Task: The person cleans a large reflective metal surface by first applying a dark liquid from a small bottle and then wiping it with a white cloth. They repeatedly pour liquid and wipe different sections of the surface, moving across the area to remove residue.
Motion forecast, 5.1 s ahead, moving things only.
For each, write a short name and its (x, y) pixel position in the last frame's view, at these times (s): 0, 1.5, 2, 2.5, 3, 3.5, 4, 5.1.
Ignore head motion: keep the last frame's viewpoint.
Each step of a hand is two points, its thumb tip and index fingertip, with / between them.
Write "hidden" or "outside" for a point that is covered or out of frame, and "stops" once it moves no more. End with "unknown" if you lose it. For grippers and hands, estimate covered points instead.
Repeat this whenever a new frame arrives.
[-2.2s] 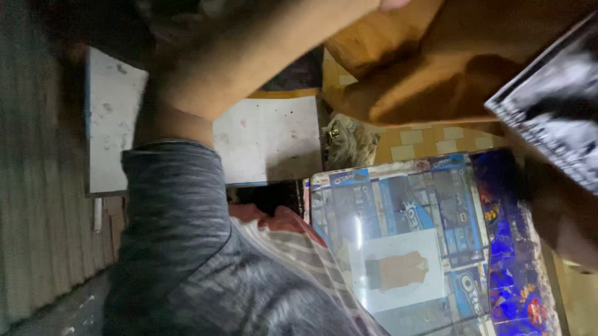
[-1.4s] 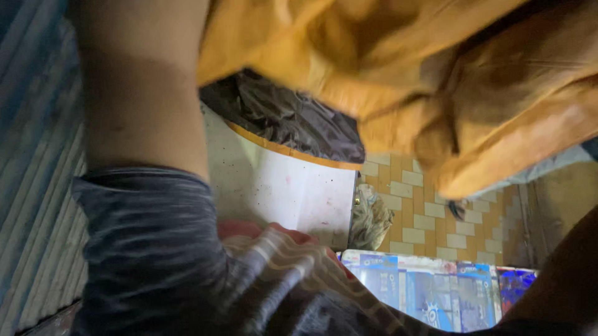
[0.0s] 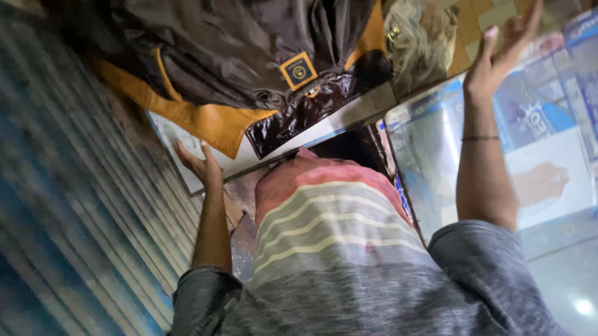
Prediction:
left hand: (204, 142)/(178, 141) (440, 97)/(458, 93) (446, 127)/(465, 115) (450, 302)/(455, 313) (441, 312)/(440, 317) (425, 315)/(425, 319) (422, 317)/(421, 320) (421, 318)/(423, 322)
right hand: (488, 34)/(533, 10) (428, 217)/(436, 211) (364, 282)/(362, 285) (344, 304)/(344, 292) (337, 281)/(336, 271) (329, 277)/(327, 267) (325, 276)/(325, 266) (306, 319)/(312, 314)

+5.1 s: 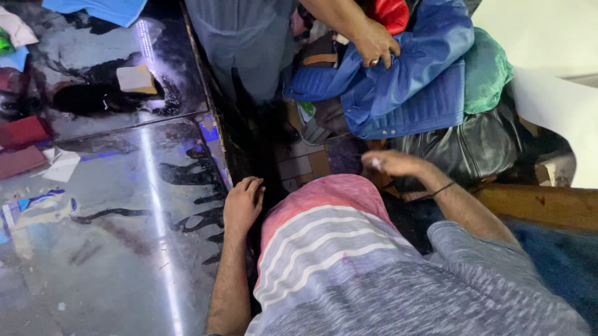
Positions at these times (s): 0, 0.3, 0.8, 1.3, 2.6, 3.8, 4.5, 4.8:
small clear packet with brown contents: (374, 163) (405, 92) (418, 77) (413, 84) hidden hidden hidden hidden
white and yellow sponge pad: (136, 80) (136, 80) (136, 80) (136, 80) (136, 80) (136, 80) (93, 25) (51, 30)
left hand: (263, 189)/(260, 180) (265, 189)/(263, 180) (267, 188)/(265, 180) (270, 189)/(268, 183) (273, 190)/(271, 182) (35, 91)/(10, 90) unknown
right hand: (373, 163)/(364, 157) (404, 94)/(407, 73) (444, 70)/(424, 60) (424, 75)/(423, 63) (390, 138)/(401, 131) (155, 86)/(138, 63) (92, 34)/(72, 21) (62, 36)/(46, 31)

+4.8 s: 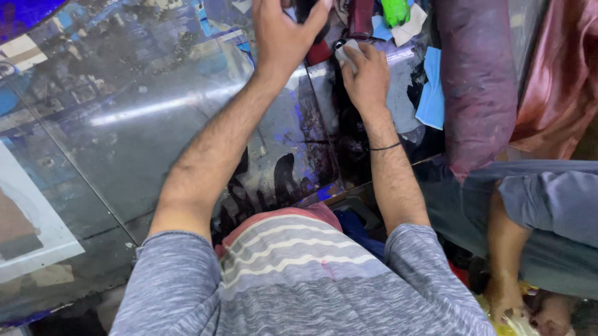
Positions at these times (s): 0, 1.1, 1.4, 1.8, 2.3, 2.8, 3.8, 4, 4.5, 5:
white and yellow sponge pad: (348, 54) (386, 158) (383, 161) (376, 168) (374, 164) (369, 164) (364, 161) (388, 127) (375, 110) (376, 158)
black plastic bottle: hidden (320, 196) (315, 196) (317, 199) (318, 201) (315, 203) (310, 199) (303, 195) (302, 194) (316, 196)
right hand: (345, 67)/(347, 53) (386, 178)/(399, 152) (380, 178)/(397, 162) (374, 175)/(383, 166) (376, 179)/(384, 163) (369, 177)/(377, 163) (370, 167)/(373, 152) (388, 127)/(392, 113) (369, 106)/(372, 100) (392, 166)/(386, 148)

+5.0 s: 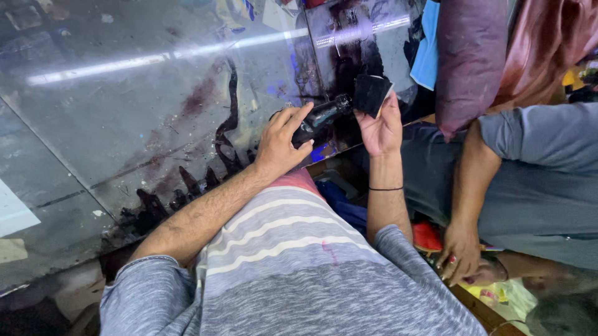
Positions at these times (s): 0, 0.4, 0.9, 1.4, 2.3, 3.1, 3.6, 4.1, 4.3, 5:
white and yellow sponge pad: (371, 95) (358, 106) (359, 105) (373, 102) (359, 98) (367, 60) (360, 86) (365, 96) (358, 103) (371, 90)
black plastic bottle: (316, 119) (316, 128) (315, 126) (316, 125) (318, 131) (299, 115) (302, 115) (310, 123) (311, 126) (307, 125)
left hand: (309, 143)/(310, 104) (310, 148)/(313, 110) (310, 147)/(312, 109) (309, 146)/(311, 108) (311, 150)/(313, 112) (301, 137)/(291, 98) (302, 138)/(294, 98) (305, 145)/(304, 106) stops
right hand: (388, 102)/(384, 84) (363, 113)/(365, 103) (364, 113)/(369, 101) (377, 113)/(382, 101) (365, 109)/(371, 95) (366, 49)/(370, 46) (358, 82)/(362, 75) (379, 104)/(377, 83) (367, 111)/(371, 93) (368, 98)/(374, 85)

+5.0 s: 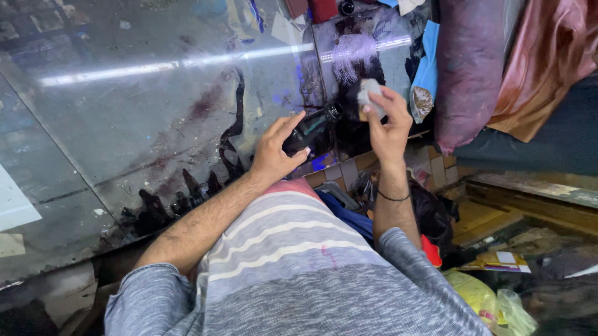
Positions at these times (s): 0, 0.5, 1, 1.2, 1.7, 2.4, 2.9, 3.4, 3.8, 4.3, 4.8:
white and yellow sponge pad: (370, 99) (392, 68) stops
black plastic bottle: (307, 132) (303, 130) (294, 130) (292, 131) (280, 151) (273, 185) (284, 178) (290, 177) stops
small black bottle cap: (347, 7) (347, 7) (356, 18) (368, 49) (319, 137) (314, 147) (318, 144) (314, 145) (308, 143) stops
left hand: (305, 151)/(305, 113) (304, 149)/(297, 111) (297, 150)/(285, 111) (293, 150)/(281, 113) (288, 160)/(285, 131) (261, 192)/(295, 167) (295, 154)/(299, 134) (293, 145)/(295, 143) (287, 139)/(289, 139) stops
right hand: (367, 107)/(373, 94) (368, 41)/(377, 22) (358, 25)/(368, 12) (367, 55)/(381, 32) (314, 147)/(326, 118) (296, 159)/(311, 134) (299, 160)/(316, 136) (299, 159)/(313, 136) (308, 153)/(312, 131) (313, 149)/(306, 137) (312, 150)/(305, 135)

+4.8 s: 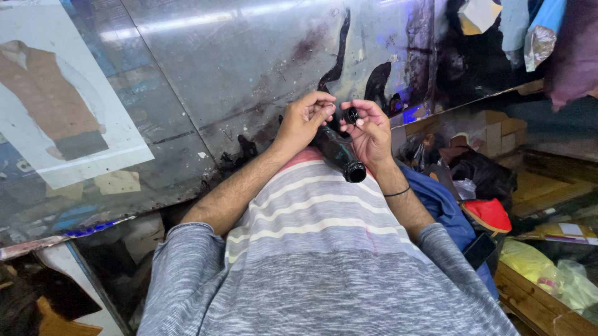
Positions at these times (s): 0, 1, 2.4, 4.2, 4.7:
small black bottle cap: (349, 115) (346, 113) (357, 105) (346, 122) (356, 108)
left hand: (332, 109)/(334, 102) (341, 120)/(345, 106) (315, 112)/(329, 96) (281, 61)/outside (333, 170)/(360, 136)
right hand: (360, 121)/(355, 103) (355, 119)/(351, 104) (369, 103)/(362, 96) (356, 121)/(350, 109) (362, 108)/(367, 102)

